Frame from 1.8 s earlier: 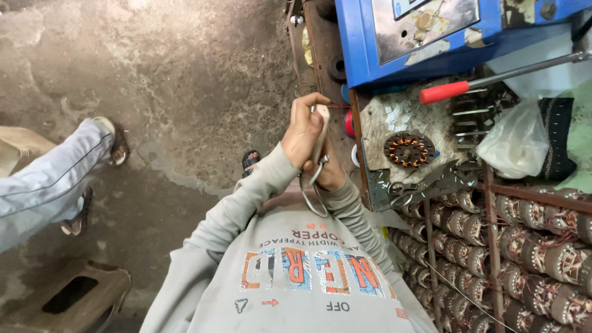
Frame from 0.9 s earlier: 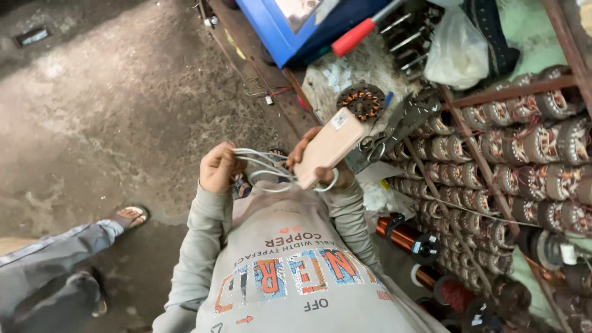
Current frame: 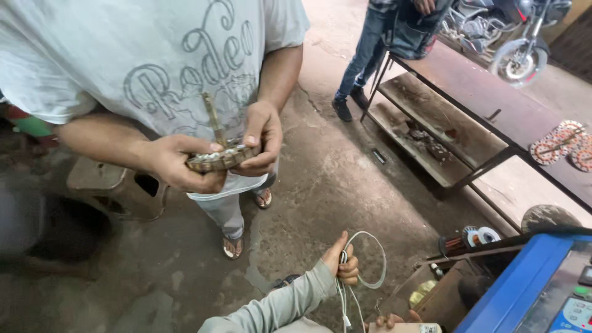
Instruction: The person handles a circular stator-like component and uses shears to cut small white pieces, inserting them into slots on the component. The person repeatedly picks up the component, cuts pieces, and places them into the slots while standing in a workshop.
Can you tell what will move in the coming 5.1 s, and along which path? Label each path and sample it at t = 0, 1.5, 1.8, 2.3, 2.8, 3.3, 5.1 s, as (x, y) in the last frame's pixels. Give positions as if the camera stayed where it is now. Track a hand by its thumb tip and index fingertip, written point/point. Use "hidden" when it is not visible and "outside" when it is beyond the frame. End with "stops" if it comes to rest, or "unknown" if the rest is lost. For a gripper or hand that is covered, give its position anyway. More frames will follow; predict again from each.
beige power bank: (407, 328) (303, 331) outside outside outside outside outside
white charging cable: (359, 268) (284, 288) (308, 305) (363, 323) (347, 301) outside outside
left hand: (345, 235)/(341, 260) (293, 287)/(295, 276) (316, 296)/(326, 290) (350, 302)/(361, 317) (333, 294)/(346, 280) outside/(368, 332) outside
right hand: (389, 286)/(404, 278) (269, 313)/(301, 292) (313, 322)/(341, 309) (357, 331)/(390, 332) (338, 325)/(374, 321) outside outside

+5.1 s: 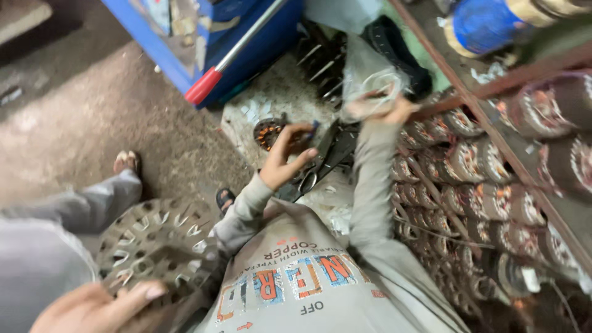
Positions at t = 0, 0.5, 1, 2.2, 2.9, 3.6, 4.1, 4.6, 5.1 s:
beige power bank: (375, 105) (372, 52) (338, 1) stops
white charging cable: (381, 90) (390, 14) outside stops
slotted stator core with white inserts: hidden (150, 249) (166, 256) (119, 302) outside (231, 204) (252, 107) (245, 102) (253, 100)
left hand: (310, 152)/(305, 127) (121, 253)/(150, 256) (131, 216)/(155, 229) (123, 320)/(117, 311) outside (216, 198)/(211, 189) (243, 99)/(241, 92) (245, 96)/(242, 86) (250, 96)/(250, 86)
right hand: (418, 90)/(394, 85) (407, 20)/(403, 25) (282, 114)/(301, 61) (116, 274)/(106, 281) outside (234, 189)/(231, 179) (261, 99)/(262, 92) (254, 98)/(259, 93) (257, 96)/(265, 94)

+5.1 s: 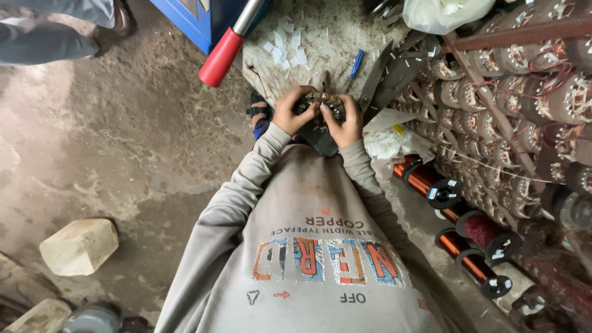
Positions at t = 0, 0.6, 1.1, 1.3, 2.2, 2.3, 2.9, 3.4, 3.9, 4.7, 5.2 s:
slotted stator core with white inserts: (320, 108) (325, 108) (317, 109) (316, 108) (316, 111) (316, 110) (306, 108) (305, 107) (330, 103) (329, 104) (327, 108)
left hand: (316, 103)/(313, 86) (323, 103)/(320, 83) (311, 107)/(311, 91) (313, 104)/(310, 88) (300, 107)/(298, 92) (303, 107)/(302, 93) (298, 107)/(292, 86) (299, 104)/(293, 83) (329, 104)/(329, 84) (319, 103)/(319, 83) (324, 102)/(326, 83)
right hand: (324, 103)/(335, 97) (333, 105)/(345, 92) (325, 107)/(336, 93) (323, 104)/(336, 93) (327, 106)/(335, 88) (328, 104)/(338, 88) (304, 104)/(315, 89) (301, 103)/(316, 86) (326, 107)/(334, 83) (325, 103)/(333, 84) (324, 107)/(337, 89)

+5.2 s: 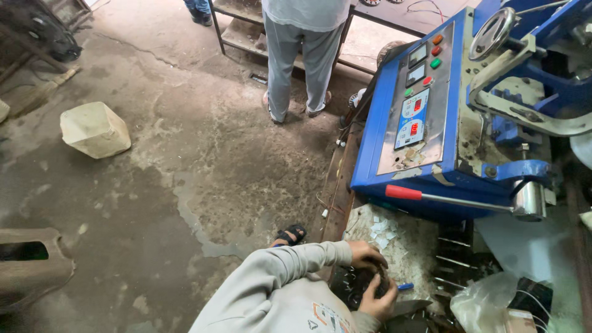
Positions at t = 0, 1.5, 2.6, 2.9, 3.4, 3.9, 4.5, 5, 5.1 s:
slotted stator core with white inserts: (374, 277) (371, 278) (366, 277) (370, 281) (365, 283) (367, 276) (368, 274) (364, 272) (361, 272)
left hand: (375, 273)/(388, 268) (370, 272)/(383, 268) (359, 269)/(374, 259) (365, 274)/(377, 265) (361, 273)/(377, 266) (361, 269)/(377, 262) (364, 269)/(376, 260) (362, 266)/(371, 252) (361, 264)/(369, 251)
right hand: (377, 274)/(392, 277) (370, 275)/(382, 279) (364, 272)/(380, 277) (370, 279)/(383, 284) (368, 279)/(381, 281) (368, 274)/(380, 278) (369, 275)/(382, 277) stops

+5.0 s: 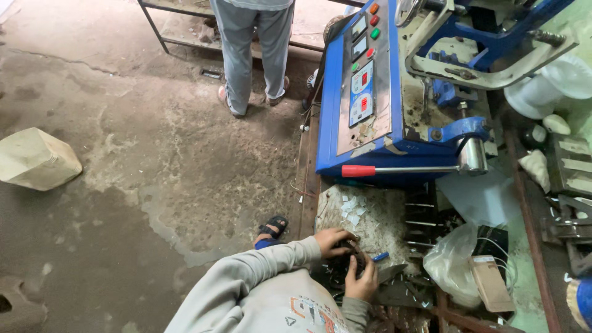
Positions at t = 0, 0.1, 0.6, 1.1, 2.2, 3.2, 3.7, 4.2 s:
slotted stator core with white inserts: (349, 256) (346, 256) (350, 262) (351, 261) (348, 259) (348, 241) (349, 241) (351, 247)
left hand: (346, 250)/(353, 236) (344, 249)/(350, 235) (344, 254)/(359, 248) (344, 252)/(359, 246) (343, 251)/(357, 244) (332, 240)/(337, 230) (331, 243)/(335, 233) (340, 246)/(346, 238)
right hand: (353, 256)/(365, 254) (352, 255)/(365, 253) (350, 259)/(364, 257) (350, 257)/(362, 258) (350, 256)/(362, 257) (345, 247)/(356, 253) stops

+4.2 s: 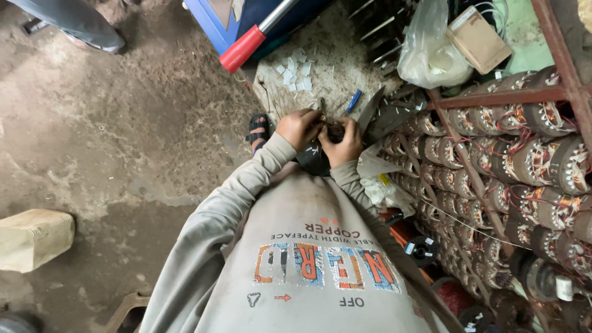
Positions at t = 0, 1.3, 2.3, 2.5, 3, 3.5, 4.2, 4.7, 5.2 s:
slotted stator core with white inserts: (324, 132) (315, 132) (348, 146) stops
large metal shears: (368, 111) (368, 111) (382, 143) (379, 143) (375, 142) (365, 136) (376, 134) (371, 134) (378, 130)
small white paper piece: hidden hidden (332, 126) (339, 120) (357, 108) (371, 101) (374, 103) (346, 111) (315, 145)
left hand: (319, 127)/(319, 114) (304, 126)/(306, 115) (334, 121)/(334, 120) (337, 118)/(339, 116) (354, 112)/(360, 105) (367, 104)/(373, 96) (373, 110)/(378, 104) (341, 115)/(344, 107) (310, 144)/(313, 140)
right hand: (324, 127)/(339, 121) (322, 129)/(337, 115) (368, 156)/(376, 155) (351, 162)/(368, 162) (356, 157)/(364, 163) (334, 161)/(355, 157) (354, 167)/(366, 165) (352, 163)/(359, 165) (331, 159)/(343, 148)

